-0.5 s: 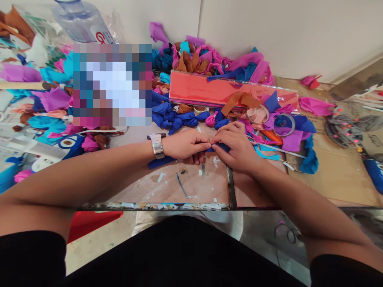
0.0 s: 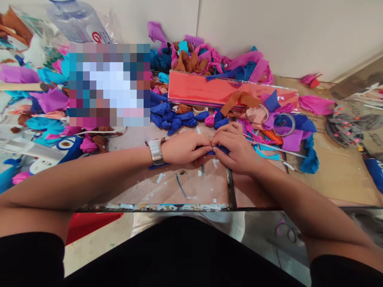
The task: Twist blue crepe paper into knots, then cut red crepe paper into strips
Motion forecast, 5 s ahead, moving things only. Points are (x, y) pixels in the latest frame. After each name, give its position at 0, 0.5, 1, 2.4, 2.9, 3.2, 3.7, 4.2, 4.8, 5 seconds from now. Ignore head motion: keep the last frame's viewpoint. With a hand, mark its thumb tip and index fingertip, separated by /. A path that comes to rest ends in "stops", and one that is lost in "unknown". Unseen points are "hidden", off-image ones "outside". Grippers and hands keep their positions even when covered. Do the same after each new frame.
blue crepe paper strip: (213, 151) (219, 149) (214, 147) (211, 147) (210, 148) (208, 148) stops
right hand: (214, 148)/(214, 150) (215, 148)/(215, 149) (216, 145)/(216, 145) (214, 144)/(215, 147) (214, 146)/(213, 147) (211, 147)/(210, 147) (210, 148)/(207, 148) stops

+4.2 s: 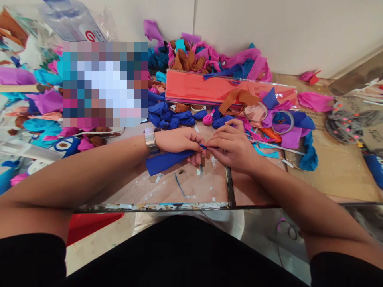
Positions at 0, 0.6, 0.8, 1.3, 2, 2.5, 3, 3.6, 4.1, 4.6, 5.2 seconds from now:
blue crepe paper strip: (203, 148) (203, 148) (204, 147) (205, 148) (206, 147) (206, 147) (207, 147) (207, 146) (210, 144) (215, 144) (217, 145)
left hand: (208, 155)/(204, 156) (212, 147)/(204, 155) (211, 149)/(204, 154) (212, 149)/(204, 155) (214, 148)/(204, 155) (214, 149)/(203, 156) (213, 149)/(204, 155) (214, 148)/(205, 155) (209, 145)/(202, 151) (207, 146)/(203, 147) (206, 145)/(201, 148)
right hand: (209, 149)/(206, 148) (209, 147)/(205, 146) (209, 147)/(205, 145) (210, 147)/(207, 146) (210, 146)/(208, 145) (209, 147)/(208, 146) (209, 146)/(208, 146) (211, 146)/(208, 145) stops

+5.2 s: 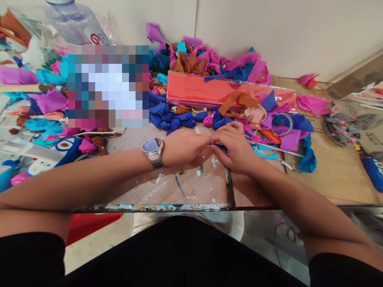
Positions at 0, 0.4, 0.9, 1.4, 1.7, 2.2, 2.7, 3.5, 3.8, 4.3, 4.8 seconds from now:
blue crepe paper strip: (217, 146) (218, 147) (212, 146) (210, 147) (211, 147) (210, 146) (207, 146) (206, 147) (210, 144) (213, 141) (219, 143)
left hand: (207, 146)/(202, 148) (207, 147)/(204, 149) (209, 148)/(205, 152) (206, 149)/(205, 152) (206, 149)/(206, 152) (209, 151)/(205, 156) (209, 149)/(206, 157) (211, 145)/(204, 155) (209, 145)/(204, 153) (209, 144)/(207, 145) (208, 145)/(206, 145)

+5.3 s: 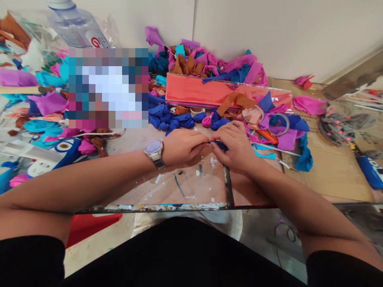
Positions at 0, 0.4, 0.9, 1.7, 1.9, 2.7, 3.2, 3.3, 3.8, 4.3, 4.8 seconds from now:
blue crepe paper strip: (217, 143) (216, 142) (215, 143) (208, 137) (204, 125) (218, 121) (208, 136) (209, 138) (213, 141) (212, 142) (215, 144)
left hand: (206, 143)/(206, 145) (204, 142)/(206, 144) (205, 145)/(208, 145) (208, 139)/(205, 145) (206, 126)/(201, 134) (206, 125)/(201, 132) (209, 138)/(205, 144) (209, 141)/(206, 146) (205, 144)/(207, 144) (205, 144)/(203, 146) (200, 143)/(202, 144)
right hand: (213, 143)/(212, 143) (212, 144)/(212, 142) (213, 144)/(212, 144) (212, 142)/(212, 135) (216, 142)/(216, 132) (218, 133)/(221, 130) (213, 143)/(212, 136) (211, 142)/(208, 135) (211, 143)/(211, 142) (212, 143)/(214, 144) (210, 145)/(212, 146)

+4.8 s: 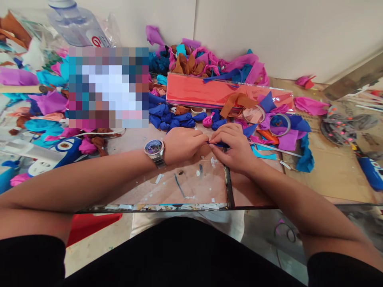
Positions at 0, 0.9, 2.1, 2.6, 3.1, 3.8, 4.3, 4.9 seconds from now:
left hand: (200, 143)/(202, 144) (208, 145)/(204, 152) (211, 141)/(206, 151) (209, 142)/(207, 147) (210, 142)/(210, 141) (208, 143)/(204, 144) stops

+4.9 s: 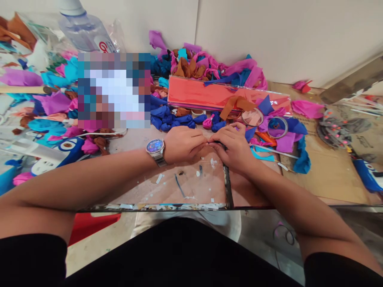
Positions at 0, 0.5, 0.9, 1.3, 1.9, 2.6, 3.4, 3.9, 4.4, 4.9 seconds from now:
blue crepe paper strip: (215, 143) (215, 143) (214, 143) (211, 143) (213, 143) (210, 142) (209, 144) stops
left hand: (207, 144)/(202, 145) (207, 145)/(204, 146) (206, 146)/(205, 146) (206, 147)/(203, 146) (206, 147)/(202, 148) (206, 145)/(204, 146) (205, 147)/(203, 149) (207, 147)/(204, 154) stops

